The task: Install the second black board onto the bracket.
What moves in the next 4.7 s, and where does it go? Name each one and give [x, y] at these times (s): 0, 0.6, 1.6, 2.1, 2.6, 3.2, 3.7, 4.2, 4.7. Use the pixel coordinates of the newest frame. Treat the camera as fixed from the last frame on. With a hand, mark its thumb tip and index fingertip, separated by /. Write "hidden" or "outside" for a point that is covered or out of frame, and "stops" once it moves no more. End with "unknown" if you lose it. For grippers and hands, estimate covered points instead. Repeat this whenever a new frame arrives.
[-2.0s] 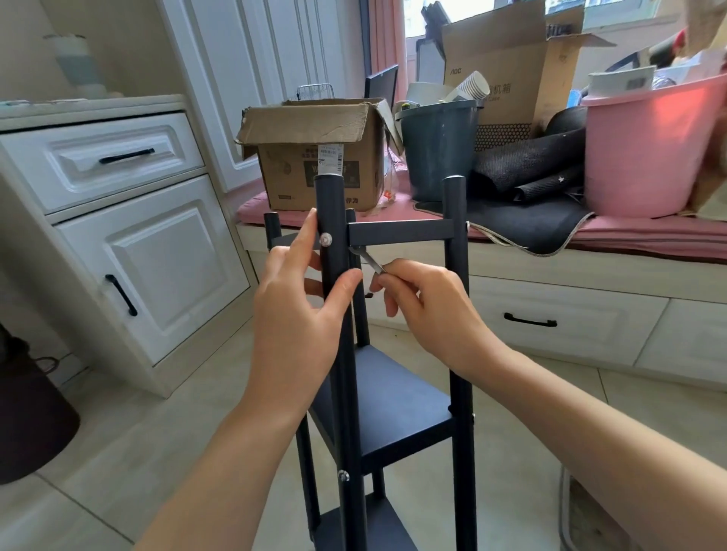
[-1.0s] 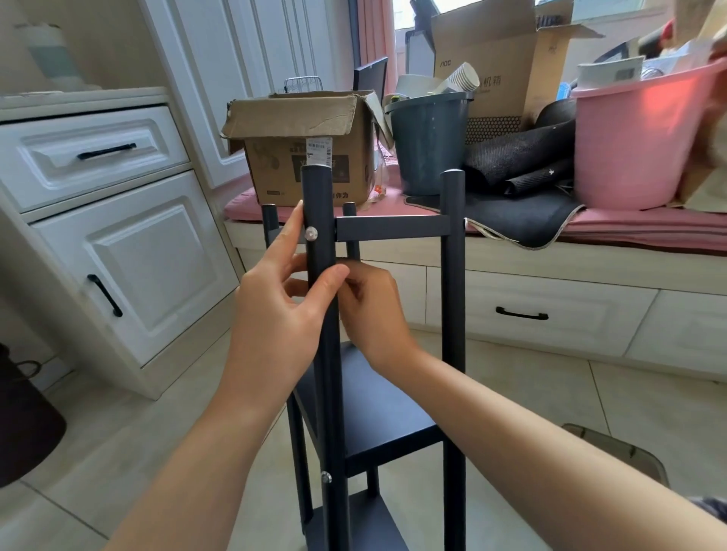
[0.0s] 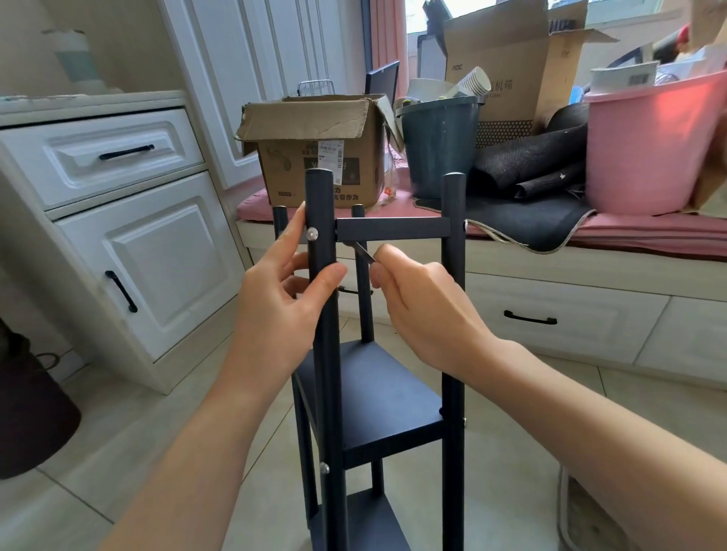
black three-tier shelf rack: [371, 395] [369, 395] [368, 395] [372, 394] [372, 394] [369, 396] [373, 399] [395, 399] [410, 391]
small silver wrench: [365, 255] [353, 256] [350, 258] [349, 253] [336, 256] [384, 273] [428, 288] [465, 318] [468, 323]
left hand: [344, 265]/[307, 195] [344, 262]/[306, 191] [332, 259]/[308, 192] [323, 259]/[299, 194] [326, 262]/[309, 200] [333, 262]/[315, 198] [339, 260]/[310, 196] [355, 261]/[323, 194] [339, 257]/[308, 197]
right hand: [385, 270]/[386, 287] [358, 264]/[343, 278] [356, 272]/[351, 292] [358, 263]/[362, 285] [336, 268]/[330, 277] [333, 264]/[329, 281] [436, 309]/[445, 331] [460, 342]/[447, 366] [462, 349]/[450, 363]

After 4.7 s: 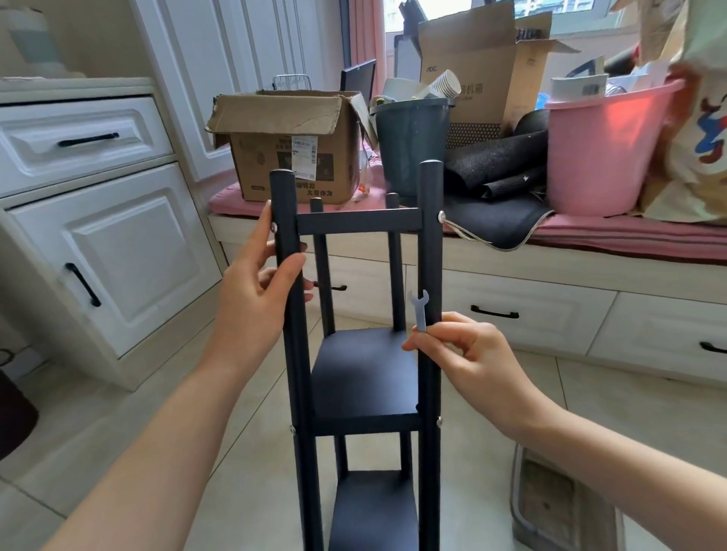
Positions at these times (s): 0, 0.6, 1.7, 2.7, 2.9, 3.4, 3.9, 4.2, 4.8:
black three-tier shelf rack: [363, 375] [350, 387] [341, 384] [331, 384] [328, 382] [335, 383] [336, 383] [338, 385] [336, 378]
small silver wrench: [420, 311] [389, 332] [408, 283] [328, 259] [326, 254] [332, 247] stops
left hand: [299, 248]/[267, 190] [393, 264]/[395, 264] [360, 273]/[366, 260] [304, 267]/[285, 223] [307, 266]/[292, 210] [338, 287]/[302, 208] [339, 290]/[305, 208] [342, 290]/[310, 210] [335, 286]/[303, 210]
right hand: [415, 336]/[403, 348] [393, 358]/[383, 371] [416, 305]/[404, 328] [336, 270]/[332, 292] [333, 264]/[329, 287] [340, 258]/[334, 277] [331, 256]/[318, 261] [323, 252]/[316, 275] [334, 260]/[329, 275]

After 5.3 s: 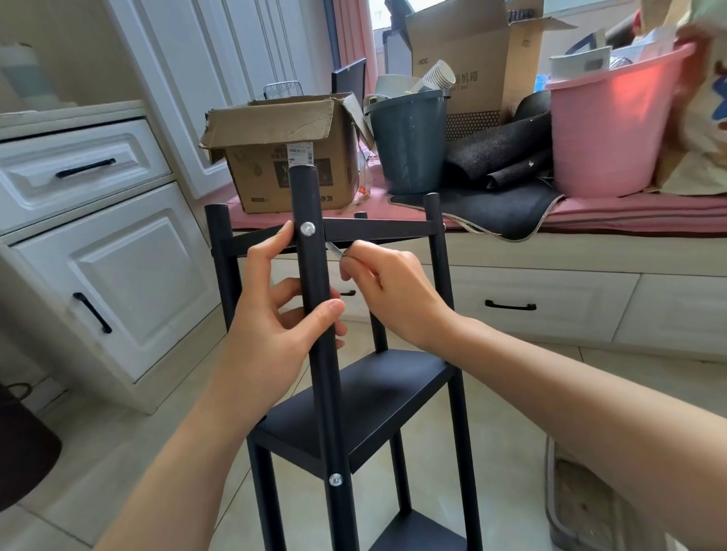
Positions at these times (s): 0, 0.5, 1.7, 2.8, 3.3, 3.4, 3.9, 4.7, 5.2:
right hand: [348, 257]/[346, 274] [337, 264]/[329, 272] [358, 260]/[352, 275] [329, 265]/[322, 271] [324, 274]/[314, 285] [331, 270]/[316, 293] [352, 266]/[359, 287] [341, 265]/[336, 280] [323, 275]/[317, 280]

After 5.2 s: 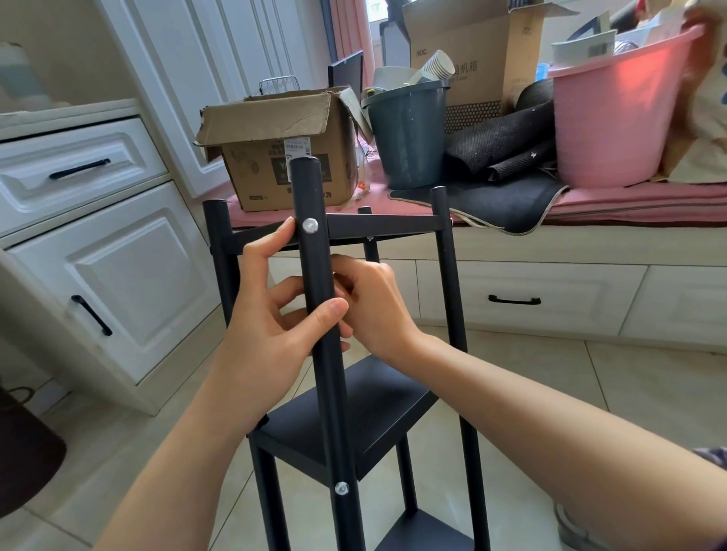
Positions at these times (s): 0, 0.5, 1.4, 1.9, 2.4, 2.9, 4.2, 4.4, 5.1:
black three-tier shelf rack: [357, 409] [355, 407] [368, 421] [367, 424] [397, 400] [413, 365] [400, 373] [404, 377] [405, 378]
small silver wrench: hidden hidden [407, 289] [390, 296] [448, 256] [494, 225] [396, 415] stops
left hand: [346, 303]/[305, 217] [348, 305]/[304, 216] [358, 276]/[329, 204] [313, 263]/[282, 216] [344, 324]/[343, 331] [360, 302]/[362, 315] [343, 297]/[349, 306] stops
right hand: [320, 274]/[314, 279] [321, 277]/[315, 278] [403, 311]/[400, 340] [386, 321]/[381, 343] [462, 300]/[447, 311] [492, 249]/[475, 259] [416, 431]/[403, 448] [415, 435]/[403, 455] [405, 428]/[395, 443]

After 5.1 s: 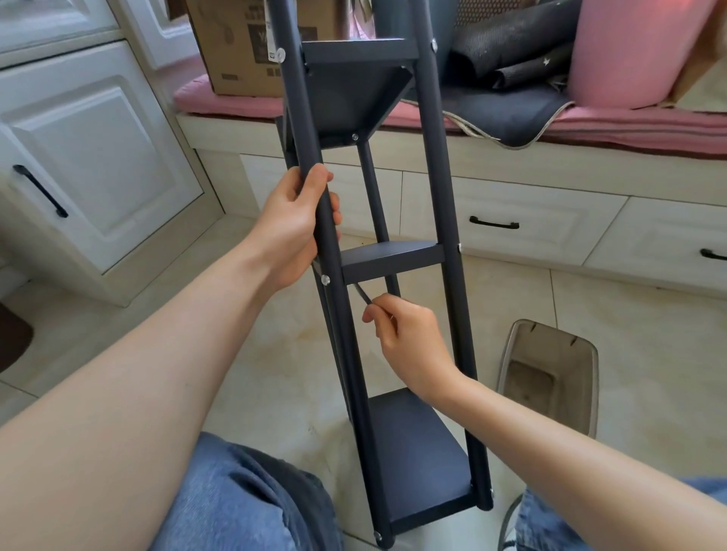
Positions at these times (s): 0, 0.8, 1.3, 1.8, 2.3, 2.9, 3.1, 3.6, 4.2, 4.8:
right hand: [376, 307]/[365, 320] [352, 310]/[354, 333] [339, 299]/[338, 319] [374, 303]/[379, 325] [369, 304]/[370, 326] [354, 299]/[360, 326] [348, 302]/[355, 327] [342, 300]/[345, 317] [364, 308]/[369, 332] [352, 304]/[361, 328]

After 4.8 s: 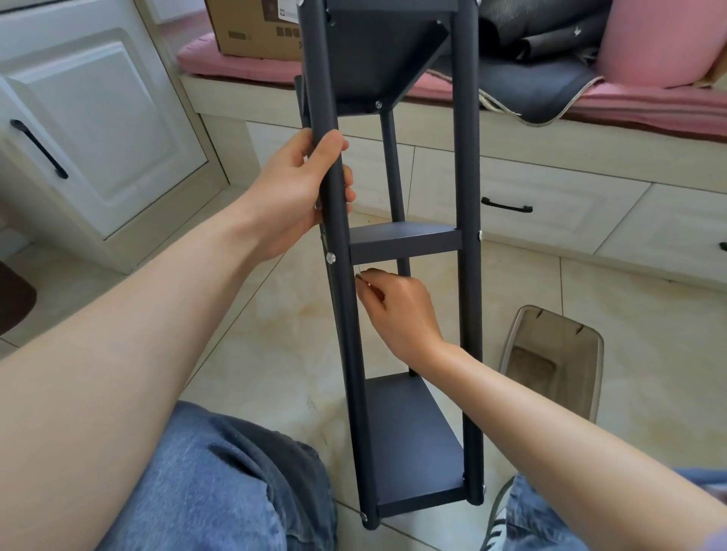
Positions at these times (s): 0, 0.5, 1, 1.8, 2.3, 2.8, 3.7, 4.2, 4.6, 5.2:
black three-tier shelf rack: [396, 240] [397, 239] [395, 237] [397, 236] [407, 220] [408, 220] [361, 225] [363, 220] [353, 215] [336, 214]
small silver wrench: hidden hidden [360, 287] [465, 266] [441, 300] [436, 310] [369, 312] [388, 277] [341, 268] [320, 265]
left hand: [341, 136]/[350, 149] [343, 140]/[348, 152] [340, 139]/[345, 152] [363, 181]/[343, 126] [372, 173]/[359, 99] [357, 180]/[338, 122] [379, 168]/[344, 90] [356, 172]/[332, 95] [318, 170]/[293, 90] [297, 167]/[274, 99]
right hand: [358, 279]/[366, 304] [354, 277]/[356, 296] [360, 300]/[368, 318] [455, 292]/[455, 314] [437, 323]/[434, 338] [439, 331]/[435, 340] [375, 331]/[376, 347] [395, 290]/[397, 315] [347, 278]/[352, 300] [331, 275]/[322, 286]

